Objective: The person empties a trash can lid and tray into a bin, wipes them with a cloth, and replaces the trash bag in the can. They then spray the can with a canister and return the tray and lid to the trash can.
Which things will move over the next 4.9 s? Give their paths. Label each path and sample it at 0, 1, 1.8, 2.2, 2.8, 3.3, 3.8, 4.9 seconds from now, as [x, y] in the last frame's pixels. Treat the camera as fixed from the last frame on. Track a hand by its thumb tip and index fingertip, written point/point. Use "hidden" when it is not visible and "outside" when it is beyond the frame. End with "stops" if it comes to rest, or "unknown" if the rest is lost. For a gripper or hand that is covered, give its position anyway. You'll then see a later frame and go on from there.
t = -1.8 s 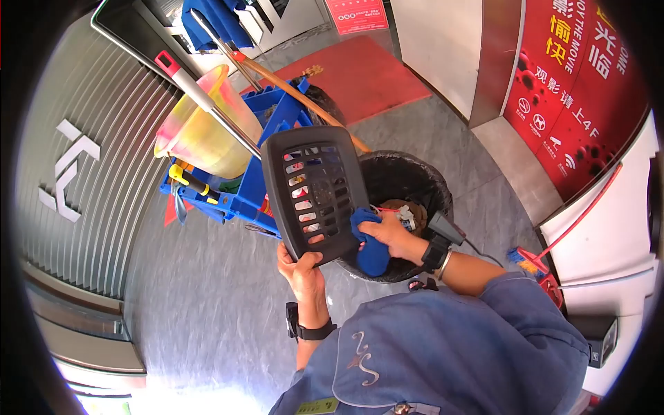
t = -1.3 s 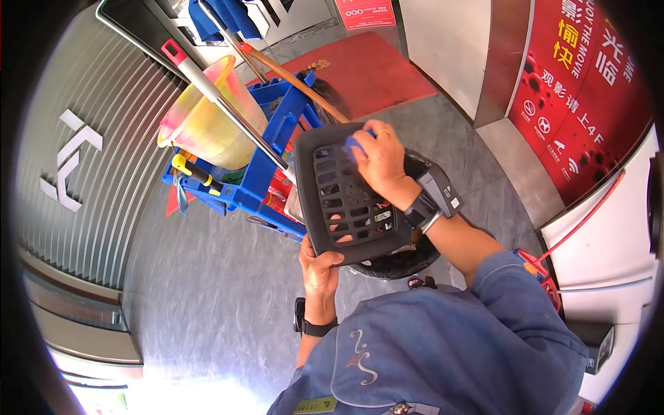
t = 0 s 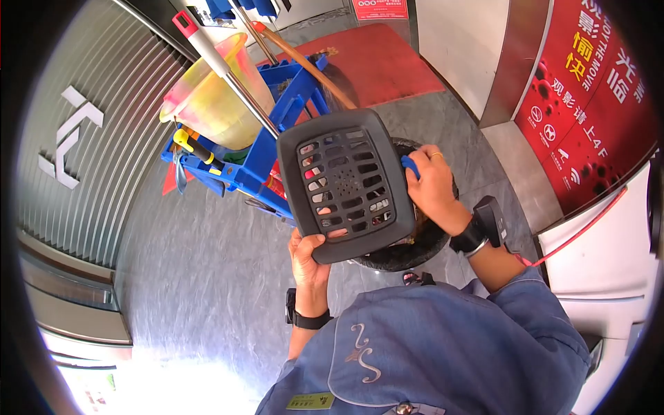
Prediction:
black slotted trash can lid: [347, 187] [375, 195] [350, 187] [344, 183] [342, 189] [374, 171] [388, 198] [387, 210]
blue cleaning cloth: [410, 167] [353, 132] [394, 181] [394, 185] [359, 243] [394, 241] [453, 231] [408, 171]
left hand: [320, 238]/[319, 211] [356, 253]/[353, 222] [342, 246]/[335, 218] [335, 245]/[332, 215] [324, 250]/[322, 220] [372, 238]/[368, 232] [342, 222]/[325, 195] [362, 242]/[359, 213]
right hand: [410, 172]/[410, 163] [358, 144]/[351, 129] [389, 174]/[394, 157] [386, 171]/[392, 158] [369, 249]/[364, 245] [388, 205]/[390, 178] [440, 209]/[421, 182] [409, 154]/[400, 149]

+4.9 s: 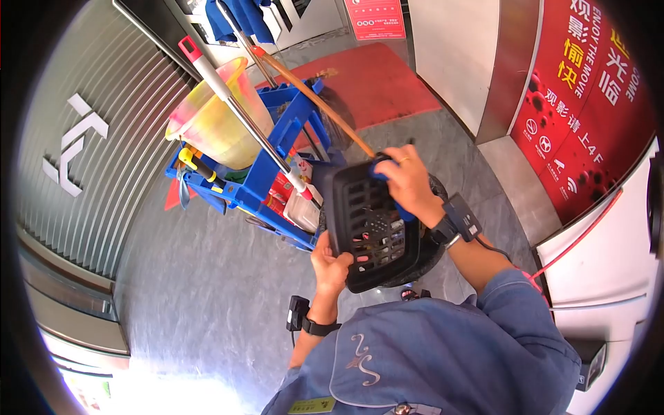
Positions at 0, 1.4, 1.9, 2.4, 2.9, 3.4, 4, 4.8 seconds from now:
black slotted trash can lid: [373, 225] [346, 207] [337, 211] [327, 202] [316, 206] [314, 207] [209, 232] [169, 171]
blue cleaning cloth: [392, 189] [387, 172] [382, 183] [320, 247] [344, 271] [326, 227] [417, 240] [414, 230]
left hand: [350, 255]/[347, 229] [330, 252]/[321, 227] [326, 242]/[319, 223] [321, 250]/[307, 227] [307, 239]/[301, 228] [304, 243]/[299, 229] [214, 265]/[202, 260] [163, 173]/[163, 176]
right hand: [393, 173]/[384, 168] [383, 172]/[392, 160] [373, 189]/[383, 176] [333, 256]/[327, 249] [361, 269]/[352, 264] [349, 226]/[322, 208] [431, 232]/[419, 225] [428, 230]/[418, 218]

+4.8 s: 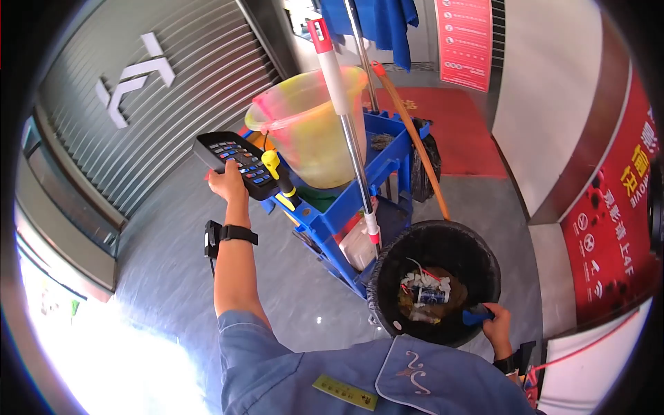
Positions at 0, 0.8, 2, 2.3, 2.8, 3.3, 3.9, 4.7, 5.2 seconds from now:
black slotted trash can lid: [239, 164] [255, 160] hidden hidden hidden hidden hidden hidden hidden
blue cleaning cloth: [476, 315] [440, 350] hidden hidden hidden hidden hidden hidden hidden
left hand: [230, 163]/[228, 166] [252, 159]/[257, 168] unknown
right hand: [488, 320]/[484, 306] [450, 355]/[453, 343] unknown

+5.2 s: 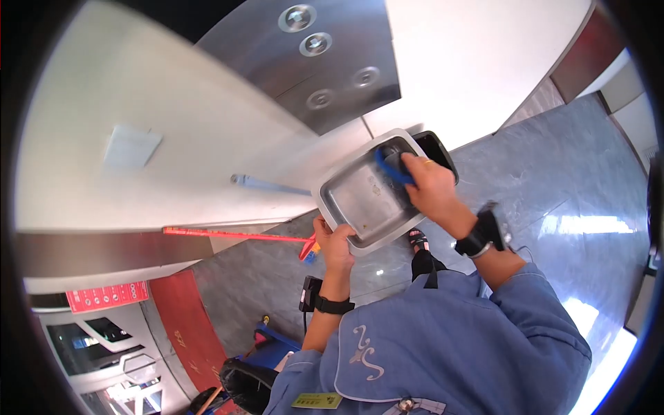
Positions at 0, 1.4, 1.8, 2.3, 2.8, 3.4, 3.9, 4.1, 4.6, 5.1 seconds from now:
blue cleaning cloth: [393, 166] [229, 384] [229, 393] outside outside outside outside outside outside outside
square metal tray: [371, 193] [227, 399] [227, 403] outside outside outside outside stops
left hand: [351, 228]/[334, 212] [249, 404]/[239, 401] [249, 413]/[242, 412] outside outside outside outside outside outside outside
right hand: [413, 181]/[408, 159] [232, 384]/[230, 382] [228, 390]/[222, 390] outside outside outside outside outside outside/[230, 414] outside

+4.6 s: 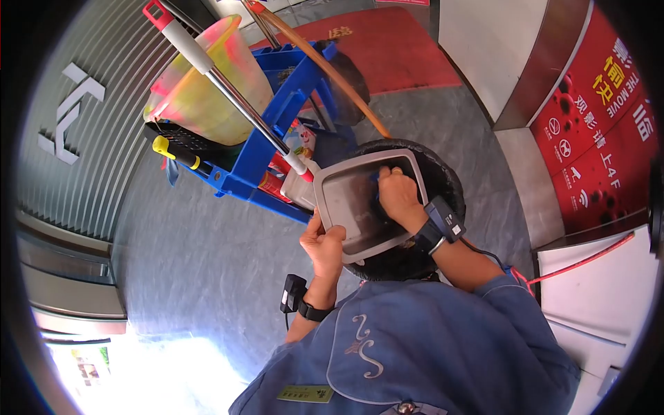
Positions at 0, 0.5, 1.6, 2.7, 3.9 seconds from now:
blue cleaning cloth: [378, 189] [360, 224] [344, 215] [347, 220] [361, 189]
square metal tray: [369, 204] [360, 205] [360, 206] [365, 210] [358, 212]
left hand: [340, 228]/[332, 201] [332, 228]/[315, 198] [327, 241]/[310, 206] [328, 237]/[308, 202] [326, 236]/[306, 204]
right hand: [385, 182]/[386, 178] [359, 209]/[364, 214] [359, 218]/[350, 211] [352, 226]/[338, 221] [380, 187]/[368, 164]

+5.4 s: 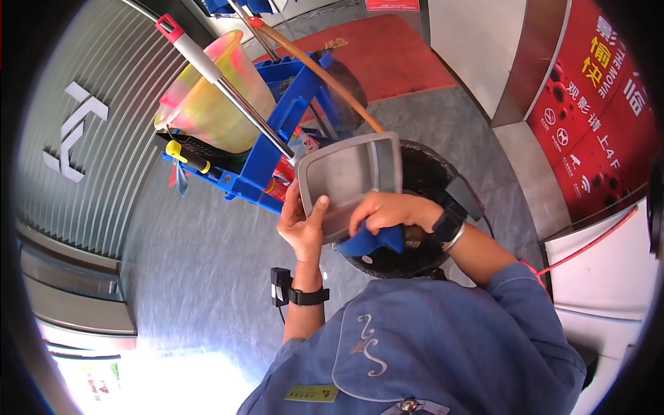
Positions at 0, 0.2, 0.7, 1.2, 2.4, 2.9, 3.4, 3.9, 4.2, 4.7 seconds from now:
blue cleaning cloth: [371, 241] [410, 211] [348, 204] [366, 221] [338, 220] [368, 208] [347, 252] [374, 198] [341, 234] [376, 194]
square metal tray: [350, 186] [333, 185] [359, 190] [350, 204] [372, 218] [363, 215] [362, 216] [363, 216] [364, 215] [347, 209]
left hand: [323, 197]/[297, 180] [313, 198]/[287, 183] [337, 202]/[310, 184] [321, 222]/[294, 202] [335, 241]/[315, 212] [336, 239]/[317, 215] [339, 230]/[316, 214] [332, 239]/[316, 215] [330, 242]/[312, 216] [309, 241]/[292, 215]
right hand: [376, 230]/[355, 232] [421, 207]/[413, 202] [362, 207]/[346, 190] [370, 222]/[360, 222] [346, 216]/[335, 202] [377, 215]/[378, 214] [349, 252]/[345, 250] [375, 197]/[382, 193] [345, 253]/[341, 244] [391, 200]/[392, 199]

